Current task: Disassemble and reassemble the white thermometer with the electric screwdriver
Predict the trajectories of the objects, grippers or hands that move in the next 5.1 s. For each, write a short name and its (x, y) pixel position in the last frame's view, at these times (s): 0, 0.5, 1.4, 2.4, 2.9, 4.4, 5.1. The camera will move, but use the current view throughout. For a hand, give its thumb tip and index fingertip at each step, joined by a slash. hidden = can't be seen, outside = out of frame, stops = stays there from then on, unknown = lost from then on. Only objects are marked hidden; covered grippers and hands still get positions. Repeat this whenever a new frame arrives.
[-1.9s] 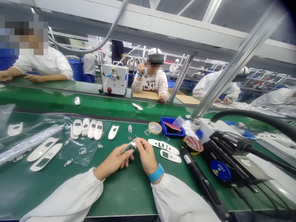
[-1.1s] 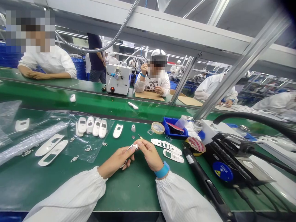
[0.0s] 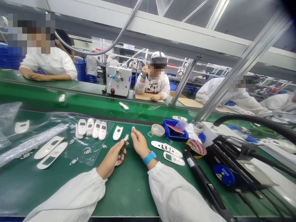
black electric screwdriver: (206, 185) (202, 179) (249, 176) (187, 160) (182, 160) (244, 181) outside
white thermometer shell: (122, 150) (123, 158) (136, 164) (136, 163) (136, 163) (138, 163) (157, 122)
green circuit board with probe: (123, 147) (125, 153) (136, 156) (137, 157) (137, 157) (139, 156) (157, 121)
small white tip cover: (133, 129) (125, 132) stops
left hand: (124, 140)/(129, 144) (127, 142)/(134, 146) (144, 162)/(143, 154) (140, 153)/(143, 155) (139, 154)/(142, 156) (147, 161)/(146, 155) (165, 127)/(162, 125)
right hand: (132, 134)/(130, 131) (201, 176)/(197, 166) outside/(279, 146) (210, 173)/(177, 145) (202, 175)/(171, 150) (281, 208)/(215, 156) outside/(272, 183)

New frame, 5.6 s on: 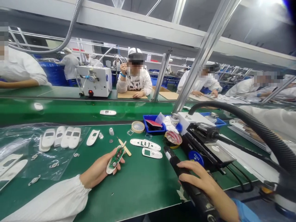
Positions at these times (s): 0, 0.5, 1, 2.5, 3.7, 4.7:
black electric screwdriver: (189, 183) (150, 170) stops
white thermometer shell: (115, 162) (106, 161) (96, 149) (82, 159) (77, 159) (77, 159)
green circuit board with probe: (117, 157) (110, 156) (100, 147) (107, 152) (103, 158) (103, 158)
left hand: (118, 148)/(124, 155) (112, 159)/(116, 149) (102, 151)/(105, 140) (90, 149)/(92, 143) (103, 149)/(111, 148) (104, 150)/(111, 148)
right hand: (187, 183)/(179, 180) (156, 165)/(151, 158) (101, 147)/(102, 141) (110, 141)/(111, 144) (109, 140)/(110, 145) (110, 147)/(110, 145)

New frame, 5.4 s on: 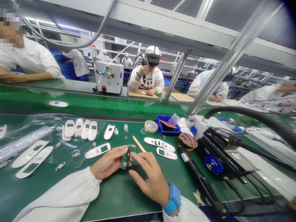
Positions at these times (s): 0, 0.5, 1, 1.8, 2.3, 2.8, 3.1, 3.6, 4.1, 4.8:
black electric screwdriver: (197, 177) (200, 179) (191, 168) (171, 143) (166, 144) (168, 143) (182, 145) (188, 147) (178, 147) (168, 148)
green circuit board with probe: (126, 158) (128, 160) (129, 165) (130, 164) (131, 163) (132, 163) (132, 163) (132, 166) stops
left hand: (129, 148)/(135, 146) (131, 149)/(137, 150) (135, 156)/(138, 159) (136, 158)/(138, 160) (137, 161)/(139, 160) (138, 161)/(139, 158) (138, 160)/(140, 155) (138, 159)/(139, 162) (136, 156)/(137, 160) (136, 156)/(137, 163)
right hand: (134, 172)/(132, 155) (213, 174)/(191, 168) unknown

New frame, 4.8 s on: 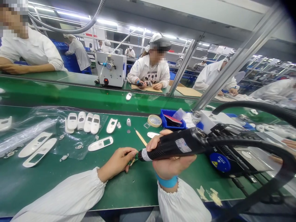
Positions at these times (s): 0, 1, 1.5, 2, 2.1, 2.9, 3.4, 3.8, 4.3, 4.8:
black electric screwdriver: (175, 145) (193, 145) (218, 156) (251, 190) (257, 196) (200, 173) stops
green circuit board with probe: (134, 159) (135, 162) (134, 157) (129, 152) (130, 153) (135, 156) (132, 152) (134, 156) (129, 140) (130, 140)
left hand: (139, 151)/(140, 157) (140, 154)/(142, 152) (139, 148)/(139, 151) (134, 143)/(137, 143) (135, 144)/(138, 144) (136, 147)/(142, 146) (132, 142)/(139, 141) (135, 146)/(142, 145) (127, 136)/(129, 131) (128, 138)/(130, 132)
right hand: (192, 150)/(161, 133) (214, 158)/(179, 125) (252, 173)/(194, 134) unknown

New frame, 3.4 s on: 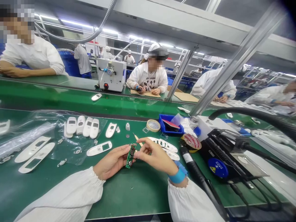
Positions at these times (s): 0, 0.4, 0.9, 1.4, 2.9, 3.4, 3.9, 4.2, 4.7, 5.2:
green circuit board with probe: (131, 156) (133, 160) (129, 144) stops
left hand: (131, 147)/(138, 145) (135, 150)/(141, 150) (126, 140)/(129, 135) (128, 142)/(129, 136) (128, 141)/(129, 136) (128, 141)/(129, 135) (127, 140)/(128, 134) (127, 140)/(128, 135) (129, 141)/(127, 138) (126, 140)/(125, 137)
right hand: (138, 151)/(136, 143) (142, 136)/(140, 136) (128, 153)/(131, 147) (128, 154)/(130, 150) (126, 153)/(128, 151) (127, 153)/(127, 150) (128, 152)/(127, 149) (128, 152)/(128, 150) (127, 155)/(127, 151) (129, 150)/(126, 147)

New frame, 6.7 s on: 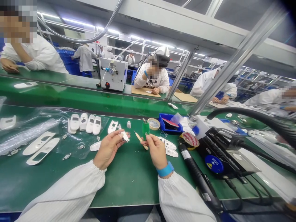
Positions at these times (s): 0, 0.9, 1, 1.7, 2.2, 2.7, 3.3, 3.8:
green circuit board with probe: (146, 130) (130, 157) (130, 156) (130, 158) stops
small white display backlight: (125, 136) (128, 139) (128, 138) (127, 137) (120, 165) (125, 154) (130, 142) (130, 143)
small dark LCD piece: hidden hidden hidden hidden (117, 129) (114, 140) (108, 155) (109, 155)
left hand: (124, 133)/(124, 131) (126, 135)/(128, 131) (126, 136)/(128, 132) (123, 132)/(125, 130) (117, 128)/(120, 127) (129, 140)/(130, 134) (128, 137)/(133, 135) (129, 138)/(134, 135)
right hand: (145, 137)/(142, 138) (131, 147)/(131, 143) (132, 145)/(131, 144) (130, 149)/(129, 144) (123, 162)/(122, 165) (114, 156)/(114, 158) (136, 144)/(134, 140) (132, 150)/(130, 140)

